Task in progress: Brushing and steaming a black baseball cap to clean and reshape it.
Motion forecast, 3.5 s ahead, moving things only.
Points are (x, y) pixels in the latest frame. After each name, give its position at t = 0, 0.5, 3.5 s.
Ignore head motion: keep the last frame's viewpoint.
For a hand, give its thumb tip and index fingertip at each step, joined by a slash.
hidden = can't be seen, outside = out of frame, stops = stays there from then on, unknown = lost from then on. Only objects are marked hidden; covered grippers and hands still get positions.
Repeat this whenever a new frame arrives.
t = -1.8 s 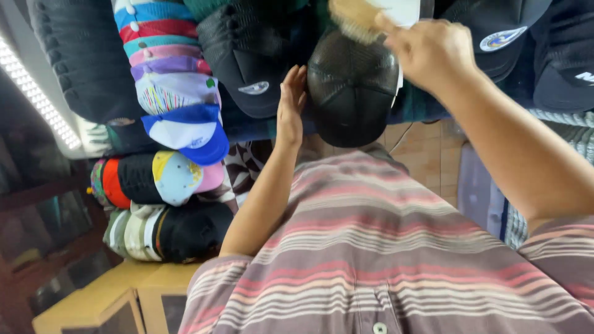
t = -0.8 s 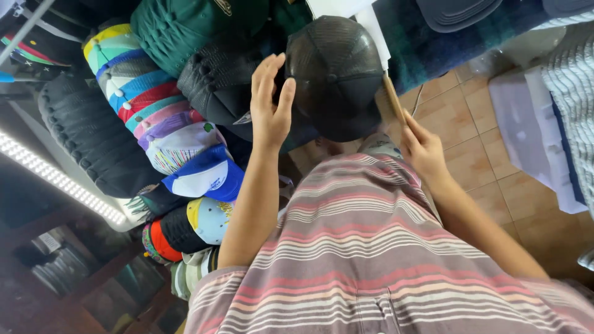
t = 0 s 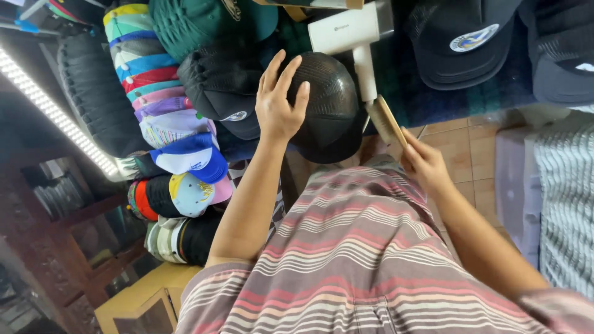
wooden cleaning brush: (392, 128) (325, 41) (337, 155)
right hand: (404, 145)/(399, 129) (351, 58)/(340, 44) (311, 176)/(337, 166)

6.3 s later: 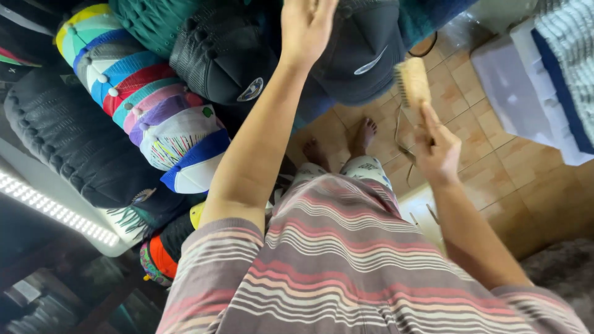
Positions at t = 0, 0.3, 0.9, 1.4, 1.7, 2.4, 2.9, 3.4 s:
wooden cleaning brush: (417, 91) outside (340, 26) outside (289, 62) outside outside (429, 56)
right hand: (418, 128)/(426, 108) (411, 30)/outside (388, 21)/(389, 29) outside (302, 38)/(302, 46) outside outside (448, 78)/(440, 62)

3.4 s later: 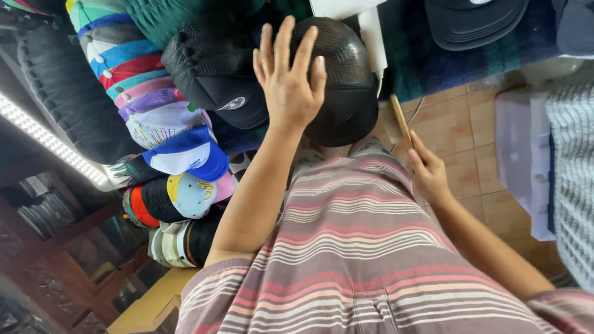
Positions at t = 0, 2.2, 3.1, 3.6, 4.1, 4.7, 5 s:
wooden cleaning brush: (401, 121) (361, 158) (377, 94) (384, 41) (285, 16) (270, 64) (272, 37)
right hand: (409, 148)/(410, 129) (353, 186)/(366, 170) (361, 139)/(376, 116) (400, 88)/(390, 76) (323, 42)/(321, 35) (282, 53)/(269, 51) (299, 35)/(284, 27)

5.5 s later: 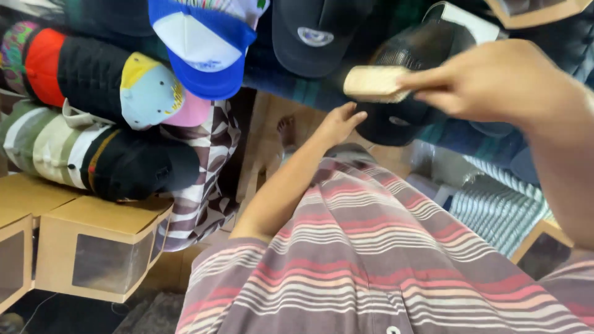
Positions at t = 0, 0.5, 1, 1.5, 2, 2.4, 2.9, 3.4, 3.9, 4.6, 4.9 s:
wooden cleaning brush: (384, 83) (396, 132) (403, 163) (446, 105) (451, 149) (456, 104) (463, 110) stops
white handheld garment steamer: (469, 23) (469, 23) (469, 23) (469, 23) (469, 23) (469, 23) (480, 26) (574, 49) outside (567, 134) (588, 113)
left hand: (364, 116)/(358, 105) (360, 113)/(359, 109) (372, 118)/(363, 102) (369, 119)/(360, 102) (367, 117)/(358, 101) (359, 124)/(354, 116) (475, 57)/(484, 35) (468, 60)/(480, 34) (460, 62)/(476, 37) (457, 67)/(469, 36) (451, 63)/(466, 38)

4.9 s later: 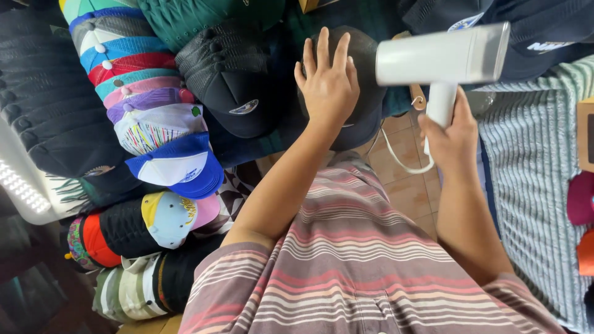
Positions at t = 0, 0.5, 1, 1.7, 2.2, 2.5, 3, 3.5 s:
white handheld garment steamer: (442, 59) (443, 100) (444, 71) (357, 18) (312, 37) (337, 6) (312, 43) (271, 121)
left hand: (349, 61)/(346, 36) (350, 61)/(346, 35) (351, 59)/(346, 37) (305, 84)/(301, 66) (335, 90)/(297, 87) (336, 90)/(298, 86) (337, 111)/(296, 104) (328, 131)/(310, 121)
right hand: (423, 117)/(445, 84) (428, 155)/(450, 123) (443, 133)/(468, 91) (407, 52)/(386, 7) (371, 40)/(326, 11) (390, 27)/(368, 2) (360, 61)/(318, 40) (285, 122)/(264, 113)

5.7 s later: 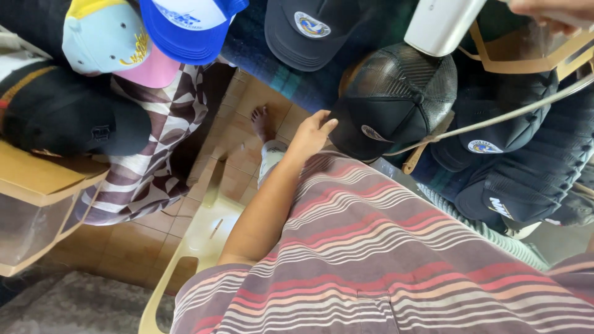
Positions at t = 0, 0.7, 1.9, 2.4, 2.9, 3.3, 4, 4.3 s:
white handheld garment steamer: (447, 20) (469, 141) (489, 118) (430, 171) (417, 189) (433, 185) (449, 152) (459, 151)
left hand: (333, 119)/(333, 115) (411, 92)/(411, 61) (441, 107)/(456, 77) (437, 101)/(449, 77) (433, 102)/(442, 84) (441, 87)/(445, 67) (441, 83)/(446, 67) (438, 82)/(447, 67)
right hand: (535, 26)/(553, 6) (452, 176)/(461, 159) (468, 154)/(480, 134) (397, 191)/(414, 186) (375, 202)/(404, 205) (397, 208)/(425, 208) (430, 193)/(461, 178) (437, 194)/(466, 179)

